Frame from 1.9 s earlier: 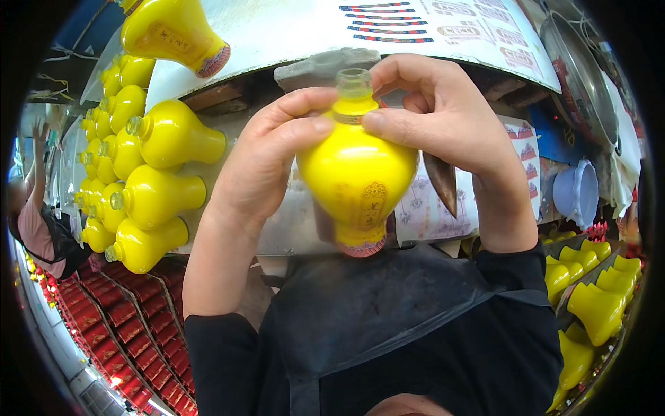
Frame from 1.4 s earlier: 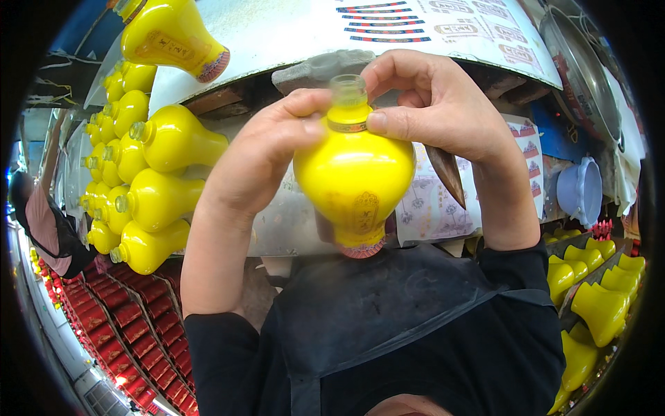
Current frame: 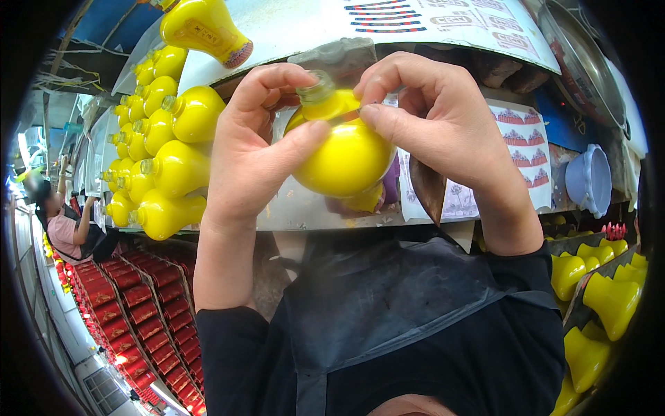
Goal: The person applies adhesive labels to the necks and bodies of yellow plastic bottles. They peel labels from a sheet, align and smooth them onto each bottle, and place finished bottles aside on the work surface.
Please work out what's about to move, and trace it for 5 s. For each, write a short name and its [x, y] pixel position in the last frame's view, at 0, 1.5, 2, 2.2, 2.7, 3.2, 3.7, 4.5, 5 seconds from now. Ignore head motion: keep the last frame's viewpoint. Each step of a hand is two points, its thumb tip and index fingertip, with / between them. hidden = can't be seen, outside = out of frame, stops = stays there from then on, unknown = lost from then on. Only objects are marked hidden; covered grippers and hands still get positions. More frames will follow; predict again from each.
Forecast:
yellow vase-shaped bottle: [341, 149] [337, 152] [334, 135] stops
brown scraper: [428, 187] [430, 198] [415, 148] [415, 142] [415, 146] [412, 145] [410, 146] [412, 152] [411, 143]
left hand: [319, 130]/[308, 77] [308, 123]/[293, 109] [307, 112]/[304, 61] [309, 110]/[306, 60] [319, 100]/[304, 67] [316, 98]/[303, 62] [316, 103]/[300, 67] [305, 105]/[297, 64] [305, 103]/[302, 65]
right hand: [371, 114]/[373, 107] [382, 135]/[368, 109] [337, 89]/[343, 80] [336, 88]/[342, 80] [343, 80]/[340, 81] [339, 87]/[339, 81] [335, 90]/[337, 83] [338, 98]/[341, 86] [337, 91]/[338, 82]

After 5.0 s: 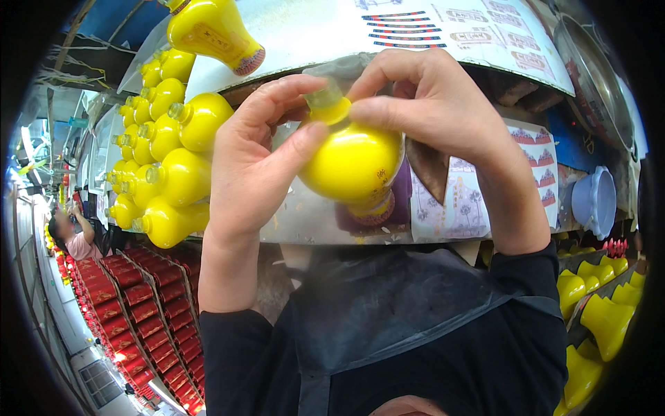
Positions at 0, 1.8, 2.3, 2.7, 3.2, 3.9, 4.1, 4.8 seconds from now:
yellow vase-shaped bottle: [351, 157] [263, 167] stops
brown scraper: [428, 171] [379, 166] [386, 164] stops
left hand: [323, 126]/[321, 83] [243, 152]/[235, 150] [262, 208]/[240, 188] [286, 212]/[265, 193] [293, 214]/[280, 195] [296, 215]/[284, 201] stops
right hand: [357, 114]/[357, 102] [365, 149]/[364, 128] [345, 5]/outside outside outside outside outside outside

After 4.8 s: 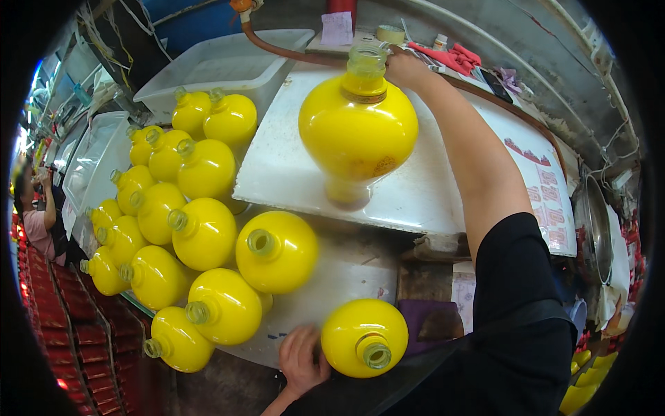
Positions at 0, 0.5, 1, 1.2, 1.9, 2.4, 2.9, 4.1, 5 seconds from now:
white cloth finger sleeve: hidden [405, 49] [479, 265] [448, 365] [429, 386] [400, 412] [411, 410] [412, 399] hidden
left hand: [324, 348]/[317, 333] [323, 345]/[316, 331] [372, 380]/[376, 381] [430, 386]/[419, 360] [427, 378]/[437, 360] [425, 401]/[429, 388] [434, 395]/[440, 382] [407, 398]/[408, 392] [408, 391]/[407, 390]
right hand: [389, 68]/[387, 63] [412, 59]/[408, 53] [530, 275]/[510, 257] [485, 356]/[479, 346] [442, 381]/[445, 369] outside/[424, 402] outside/[425, 387] outside/[407, 395] [393, 397]/[391, 393]

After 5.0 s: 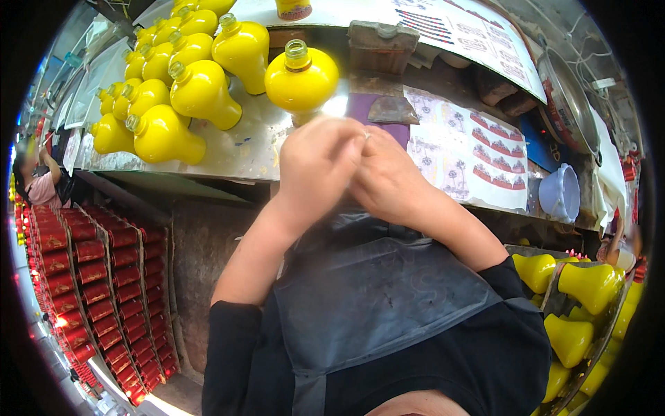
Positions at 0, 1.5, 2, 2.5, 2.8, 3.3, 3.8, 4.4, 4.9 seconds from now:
white cloth finger sleeve: hidden [407, 138] [438, 121] [460, 110] [470, 104] [329, 75] [332, 64] [331, 59] [325, 56]
left hand: [353, 137]/[352, 136] [356, 134]/[365, 126] [293, 138]/[297, 128] [269, 127]/[271, 116] [281, 69]/[281, 56] [306, 63]/[294, 56] [304, 65]/[293, 55] [301, 69]/[289, 52] [298, 72]/[286, 59]
right hand: [350, 177]/[344, 165] [441, 135]/[408, 119] [567, 168]/[565, 184] [562, 151]/[561, 145] [498, 103]/[477, 87] [341, 98]/[334, 71] [351, 75]/[334, 57] [359, 55]/[328, 45] [357, 46]/[319, 42]

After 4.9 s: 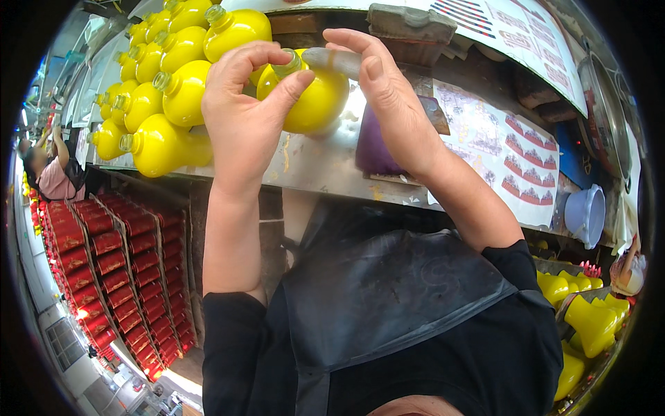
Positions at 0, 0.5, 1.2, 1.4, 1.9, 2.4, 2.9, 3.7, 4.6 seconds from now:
yellow vase-shaped bottle: [310, 96] [310, 99] [312, 101] [313, 102] [270, 105] [166, 215] [171, 192] [146, 221] [201, 229]
white cloth finger sleeve: [332, 60] [318, 55] [307, 49] [322, 64] [308, 137] [335, 108] [306, 204] [316, 221] hidden
left hand: [302, 76]/[285, 61] [299, 79]/[283, 61] [300, 80]/[289, 72] [305, 74]/[288, 68] [232, 78]/[231, 78] [87, 182]/[115, 169] [64, 228]/[86, 198] [54, 294]/[70, 256] [151, 370]/[120, 313]
right hand: [374, 54]/[327, 37] [354, 42]/[310, 35] [334, 23]/[288, 38] [358, 78]/[316, 53] [303, 228]/[281, 148] [357, 170]/[344, 83] [313, 142]/[276, 191] [368, 195]/[285, 190] [382, 119]/[315, 171]

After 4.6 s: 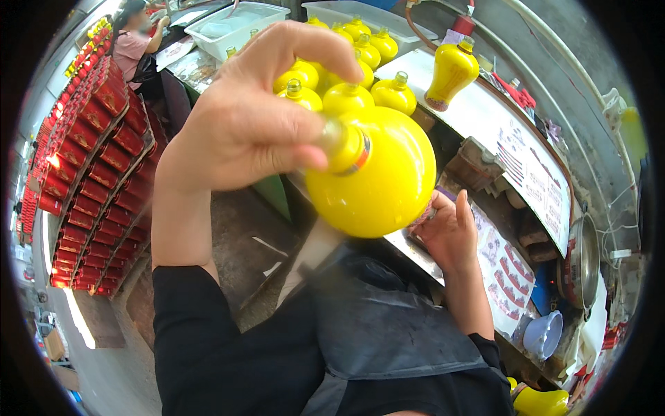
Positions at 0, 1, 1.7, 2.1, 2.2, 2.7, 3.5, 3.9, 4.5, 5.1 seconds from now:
yellow vase-shaped bottle: [371, 172] [414, 184] [401, 197] [406, 196] [411, 200] [429, 210] [438, 198] [459, 169] [454, 180] [456, 168]
white cloth finger sleeve: hidden hidden [466, 223] [472, 235] [475, 237] [488, 248] [467, 238] [455, 232] stops
left hand: [327, 199]/[316, 145] [372, 184]/[372, 167] [344, 204]/[359, 184] [349, 191]/[359, 174] [353, 195]/[367, 180] [369, 206]/[388, 190] [417, 178]/[428, 158] [500, 141]/[487, 124] [480, 150]/[482, 139] [475, 125]/[472, 122]
right hand: [466, 190]/[419, 198] [517, 223]/[481, 204] [500, 219]/[467, 200] [504, 229]/[471, 210] [506, 232]/[474, 213] [519, 242]/[490, 223] [492, 235]/[465, 222] [483, 220]/[447, 207] [472, 222]/[441, 212] [477, 227]/[448, 215]

